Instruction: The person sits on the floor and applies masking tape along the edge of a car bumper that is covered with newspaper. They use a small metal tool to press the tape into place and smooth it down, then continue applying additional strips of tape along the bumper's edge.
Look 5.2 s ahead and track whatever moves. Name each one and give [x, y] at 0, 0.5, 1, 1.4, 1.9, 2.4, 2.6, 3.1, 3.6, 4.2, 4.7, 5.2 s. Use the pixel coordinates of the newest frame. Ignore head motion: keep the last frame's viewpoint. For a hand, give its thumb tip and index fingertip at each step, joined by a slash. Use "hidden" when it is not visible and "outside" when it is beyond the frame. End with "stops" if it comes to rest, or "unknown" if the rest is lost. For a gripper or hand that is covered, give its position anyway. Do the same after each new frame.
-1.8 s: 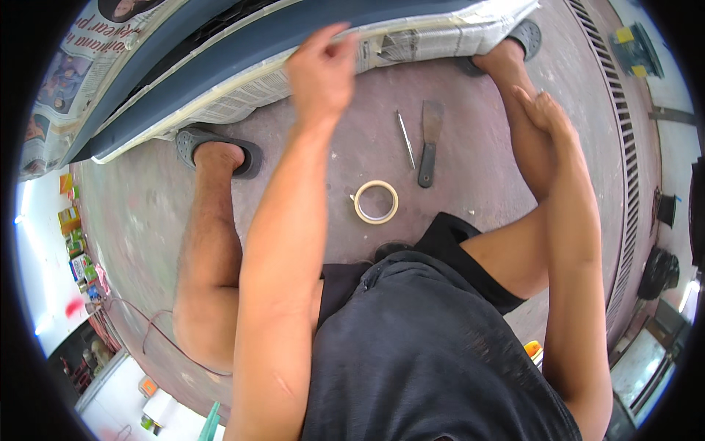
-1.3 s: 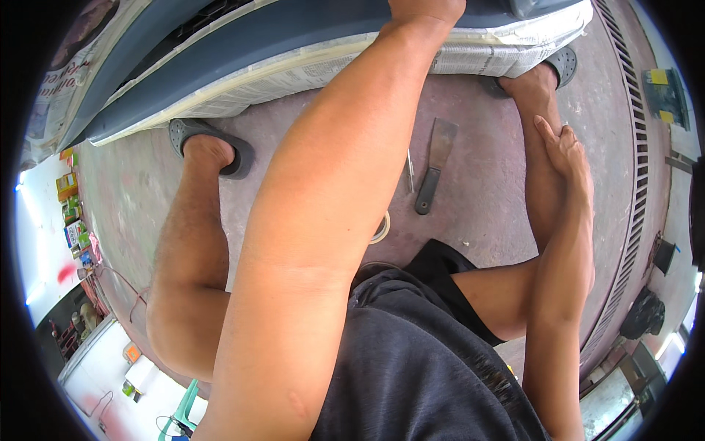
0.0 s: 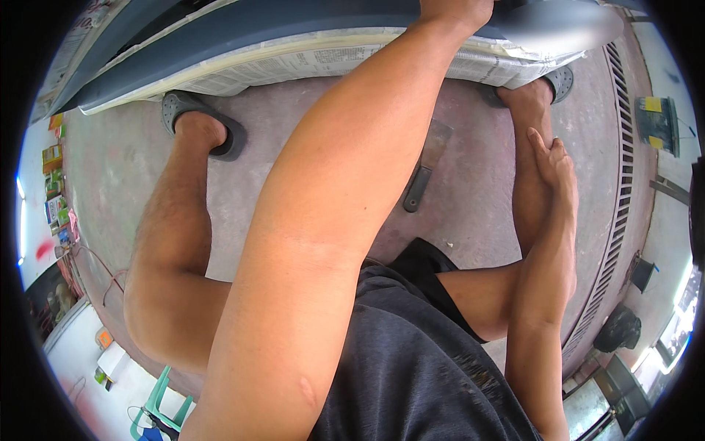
left hand: outside outside outside outside outside outside outside outside outside outside [455, 8]/outside [492, 9]/outside

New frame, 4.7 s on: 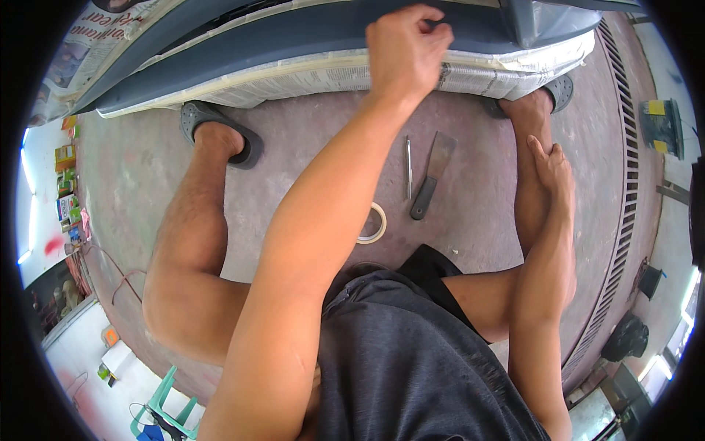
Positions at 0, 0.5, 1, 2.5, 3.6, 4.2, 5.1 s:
left hand: [452, 26]/[437, 10] [487, 24]/[480, 10] [493, 10]/outside [489, 13]/outside [479, 17]/[476, 4] [195, 134]/[197, 106] [291, 372]/[288, 378]
right hand: [533, 138]/[554, 151] [496, 59]/[496, 35] [484, 40]/[490, 15] [485, 43]/[488, 14] [490, 48]/[490, 21] [543, 144]/[558, 142] [555, 206]/[570, 194]

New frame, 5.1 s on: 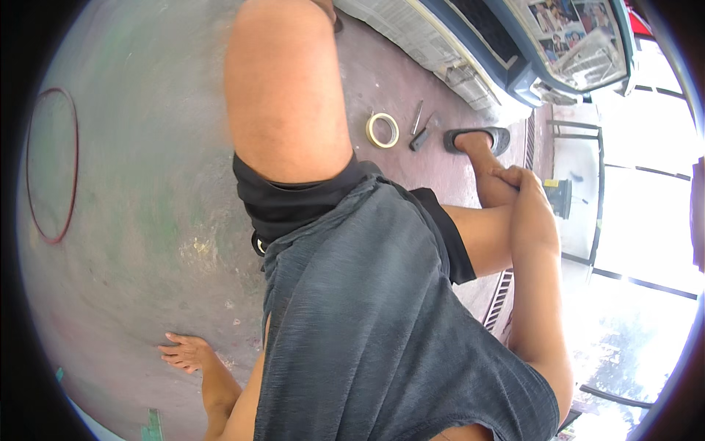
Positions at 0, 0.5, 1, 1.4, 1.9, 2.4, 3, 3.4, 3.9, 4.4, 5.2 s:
roll of masking tape: [382, 130] [382, 130] [384, 128] [383, 129] [384, 123] [385, 120] [391, 127] [382, 134] [390, 143] stops
black-handled putty knife: [424, 132] [424, 132] [424, 132] [424, 132] [424, 132] [424, 132] [424, 132] [424, 132] [424, 132] [431, 126] [585, 194]
left hand: [168, 336]/[160, 349] [170, 338]/[160, 351] [167, 329]/[157, 342] [168, 329]/[158, 341] [166, 335]/[160, 348] [166, 329]/[160, 344] [163, 304]/[154, 322] [162, 301]/[152, 320] [142, 300]/[130, 320] unknown
right hand: [496, 176]/[502, 177] [493, 162]/[496, 162] [370, 137]/[377, 124] [370, 144]/[375, 136] [378, 139]/[377, 134] [376, 134]/[377, 129] [378, 137]/[377, 132] [364, 135]/[370, 137] [407, 129]/[415, 130] [410, 128]/[409, 129] [544, 186]/[539, 186]

